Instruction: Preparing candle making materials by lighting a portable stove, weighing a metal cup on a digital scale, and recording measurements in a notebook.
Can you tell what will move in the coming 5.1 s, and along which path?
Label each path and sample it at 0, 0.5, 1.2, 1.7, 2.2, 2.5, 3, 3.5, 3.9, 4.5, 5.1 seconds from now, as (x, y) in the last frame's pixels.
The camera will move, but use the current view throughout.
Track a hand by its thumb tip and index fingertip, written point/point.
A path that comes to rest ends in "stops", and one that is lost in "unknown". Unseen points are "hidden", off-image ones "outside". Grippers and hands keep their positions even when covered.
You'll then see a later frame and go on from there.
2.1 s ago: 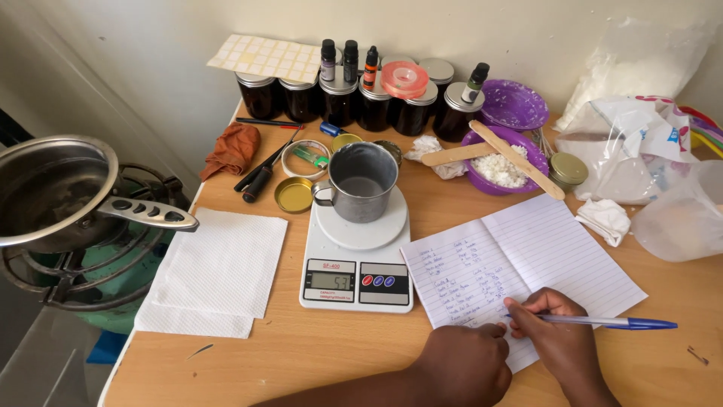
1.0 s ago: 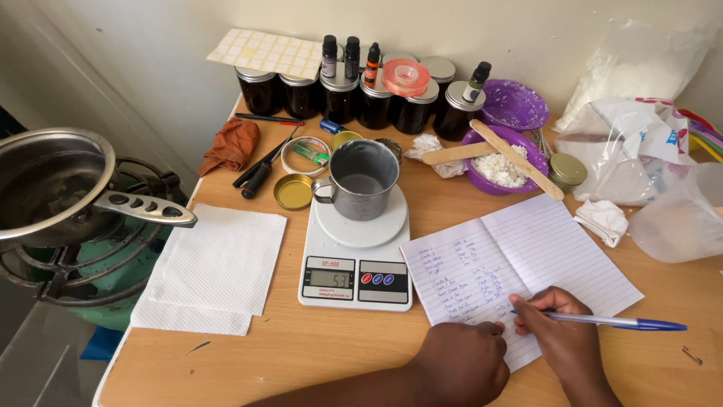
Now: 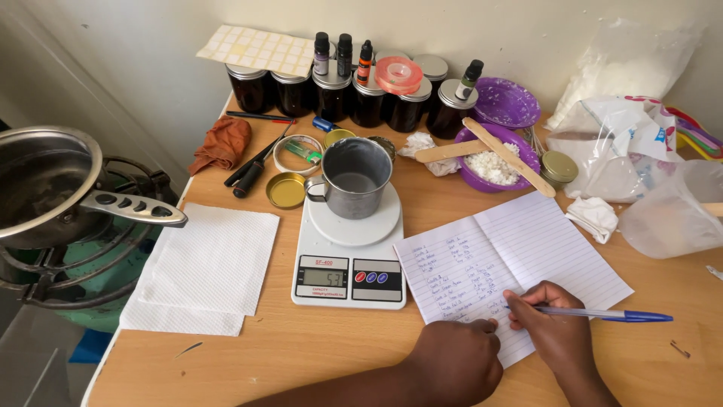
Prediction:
blue ballpoint pen: (590, 313) (594, 314) (598, 317) (601, 317) (599, 318) (586, 335) (585, 331) (588, 330) (588, 330) (589, 325) (592, 322)
right hand: (507, 293)/(523, 311) (510, 290)/(525, 311) (513, 290)/(530, 311) (517, 288)/(531, 310) (516, 287)/(531, 308) (504, 310)/(509, 313) (499, 308)/(518, 322) (505, 306)/(519, 322) (504, 306)/(518, 324) (508, 304)/(522, 322) (512, 300)/(527, 318)

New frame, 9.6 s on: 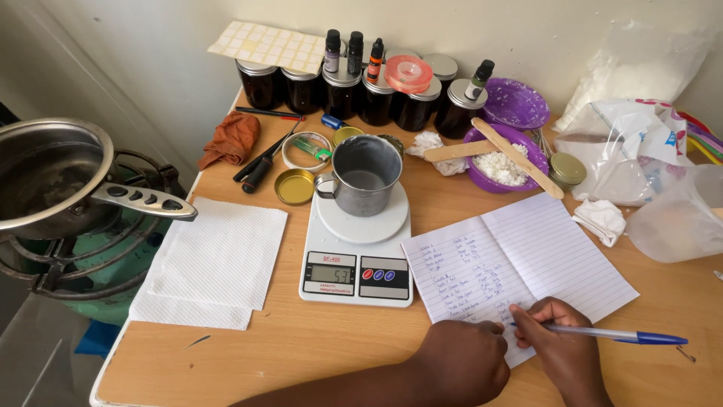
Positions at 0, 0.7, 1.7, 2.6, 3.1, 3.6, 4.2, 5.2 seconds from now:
blue ballpoint pen: (599, 332) (600, 332) (603, 336) (609, 329) (610, 331) (615, 330) (616, 334) (539, 252)
red exercise book: (519, 274) (519, 274) (519, 274) (519, 274) (519, 274) (519, 274) (519, 274) (539, 267)
left hand: (497, 360)/(488, 361) (498, 359)/(488, 360) (499, 359)/(488, 361) (498, 360)/(485, 364) (499, 359)/(486, 364) (499, 359)/(488, 363) (499, 360)/(488, 365) (506, 314)/(459, 269)
right hand: (512, 308)/(528, 330) (514, 306)/(532, 329) (515, 305)/(531, 326) (523, 303)/(545, 323) (525, 300)/(543, 322) (529, 298)/(547, 322) (527, 302)/(547, 325) (539, 306)/(559, 286)

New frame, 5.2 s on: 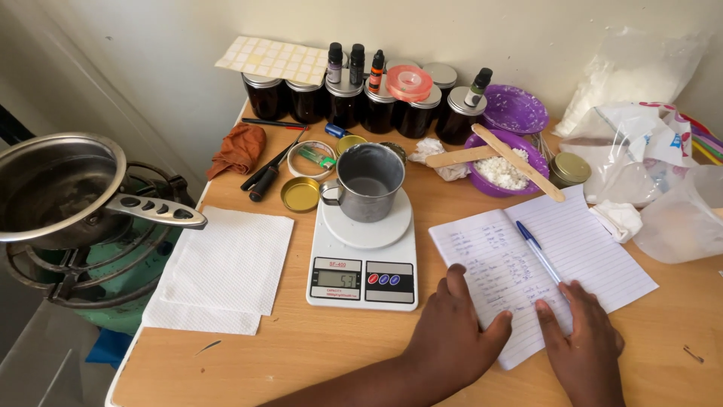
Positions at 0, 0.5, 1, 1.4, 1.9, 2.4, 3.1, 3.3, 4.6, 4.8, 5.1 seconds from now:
red exercise book: (540, 269) (561, 266) (560, 287) (616, 289) (622, 293) stops
empty purple bowl: (513, 109) (513, 109) (513, 109) (513, 109) (513, 109) (525, 105) (616, 172) (640, 189) (497, 205) (523, 200) (522, 176)
purple bowl of white wax flakes: (506, 165) (506, 165) (506, 165) (506, 165) (506, 165) (506, 165) (512, 137) (515, 129) (516, 120) stops
wooden stirring stick: (519, 163) (519, 163) (519, 163) (519, 163) (519, 163) (519, 163) (527, 138) (528, 132) stops
wooden stirring stick: (461, 155) (461, 155) (461, 155) (461, 155) (461, 155) (461, 155) (481, 143) (482, 135) (490, 126) stops
left hand: (507, 315)/(461, 272) (532, 384)/(531, 304) (503, 319)/(498, 305) (499, 325)/(486, 327) (498, 330)/(491, 324) (502, 234)/(494, 226) (521, 163)/(522, 162) (520, 153)/(524, 156) (301, 200)/(311, 194) (320, 201)/(311, 190) (330, 205)/(316, 194)
right hand: (541, 308)/(560, 288) (568, 352)/(588, 303) (536, 328)/(555, 311) (588, 321)/(612, 311) (557, 145)/(555, 142) (550, 126)/(551, 130) unknown

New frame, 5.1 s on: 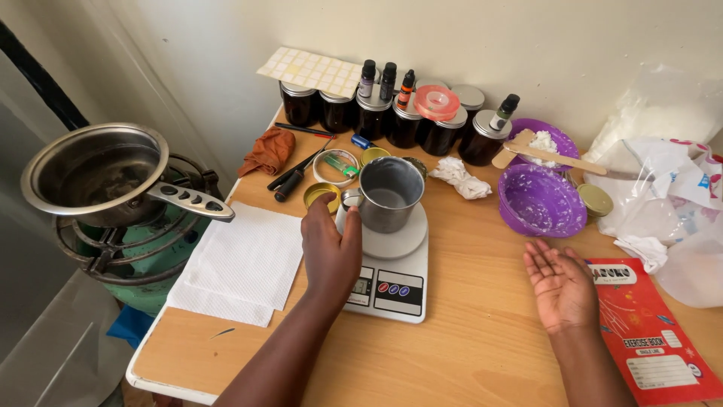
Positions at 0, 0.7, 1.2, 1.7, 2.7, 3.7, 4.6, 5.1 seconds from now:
white digital scale: (378, 261) (378, 261) (375, 263) (418, 270) (446, 253) (452, 255) stops
metal cup: (390, 194) (390, 194) (387, 196) (426, 205) (463, 194) (470, 190) stops
left hand: (349, 210)/(338, 199) (349, 208)/(330, 195) (340, 209)/(335, 202) (375, 233)/(363, 211) (395, 229)/(401, 212) (389, 221)/(396, 211) (383, 231)/(397, 214) (389, 230)/(408, 215)
right hand: (553, 255)/(559, 253) (637, 265)/(649, 252) (566, 258)/(568, 248) (487, 279)/(479, 264) (490, 289)/(481, 280) (509, 263)/(502, 255) unknown

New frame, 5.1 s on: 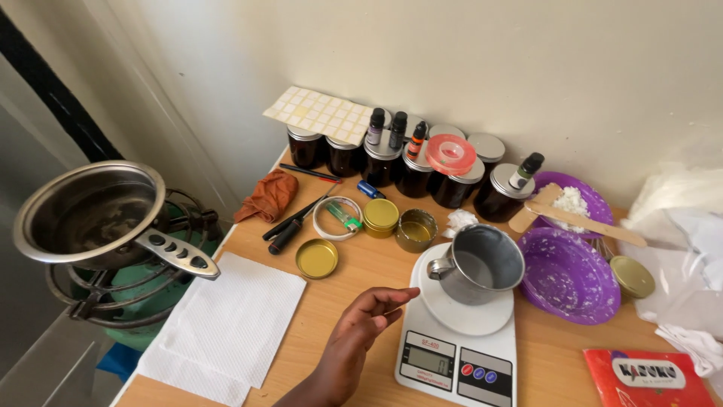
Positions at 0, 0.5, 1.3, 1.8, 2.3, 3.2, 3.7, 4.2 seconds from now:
clear plastic bag of white wax: hidden hidden (349, 288) (373, 269) (373, 269) (364, 274) (390, 298) (405, 296)
wooden stirring stick: (585, 223) (585, 223) (585, 223) (585, 223) (580, 227) (628, 181) (593, 315) (569, 326)
left hand: (381, 321)/(406, 300) (368, 307)/(395, 295) (319, 272)/(395, 290) (319, 271)/(383, 280) (293, 290)/(345, 294) (320, 287)/(372, 282) (310, 256)/(360, 248) (319, 268)/(341, 253)

